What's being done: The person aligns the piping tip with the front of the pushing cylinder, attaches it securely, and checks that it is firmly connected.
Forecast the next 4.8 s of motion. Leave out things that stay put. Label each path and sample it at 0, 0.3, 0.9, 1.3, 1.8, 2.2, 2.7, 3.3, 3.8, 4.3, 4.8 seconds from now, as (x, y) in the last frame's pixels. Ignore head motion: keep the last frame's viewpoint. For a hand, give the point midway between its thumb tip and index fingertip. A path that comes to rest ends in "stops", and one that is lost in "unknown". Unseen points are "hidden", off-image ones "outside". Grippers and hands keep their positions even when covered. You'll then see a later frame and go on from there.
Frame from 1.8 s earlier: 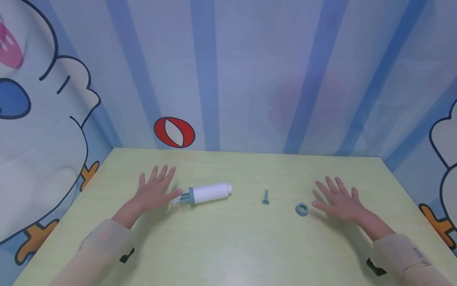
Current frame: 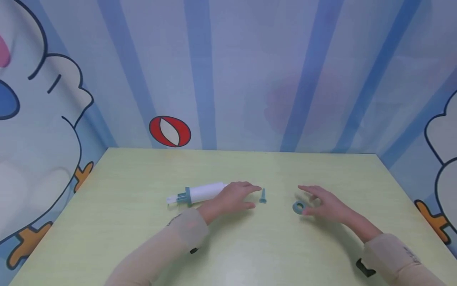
slender teal piping tip: (264, 196) (264, 196) (263, 199) (264, 201) (264, 199) (262, 197) (264, 198) (266, 199) (268, 201) (270, 203) (275, 201)
teal coupler ring: (298, 207) (298, 207) (298, 207) (298, 207) (298, 207) (299, 206) (300, 199) (293, 197) (280, 200) (272, 201) (269, 202)
right hand: (294, 195) (296, 194) (293, 197) (291, 199) (290, 201) (291, 201) (293, 193) (287, 193) (276, 196) (268, 197) (265, 199)

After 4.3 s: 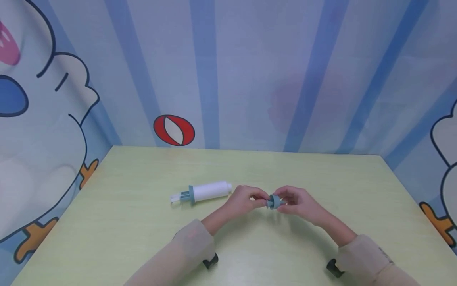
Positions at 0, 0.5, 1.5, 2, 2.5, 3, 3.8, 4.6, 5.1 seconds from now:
white piping cylinder with plunger: (208, 191) (208, 191) (208, 191) (208, 191) (208, 191) (208, 191) (217, 187) (232, 196) (237, 199)
slender teal piping tip: (273, 203) (278, 201) (277, 205) (279, 205) (281, 205) (283, 204) (283, 201) (274, 199) (272, 201)
teal coupler ring: (275, 201) (272, 202) (268, 204) (269, 204) (271, 203) (274, 204) (274, 200) (265, 198) (263, 200)
left hand: (266, 197) (266, 197) (262, 198) (258, 198) (238, 186) (224, 182) (225, 186) (240, 194) (245, 198)
right hand: (271, 197) (268, 198) (264, 200) (266, 200) (268, 200) (270, 199) (270, 197) (262, 195) (259, 197)

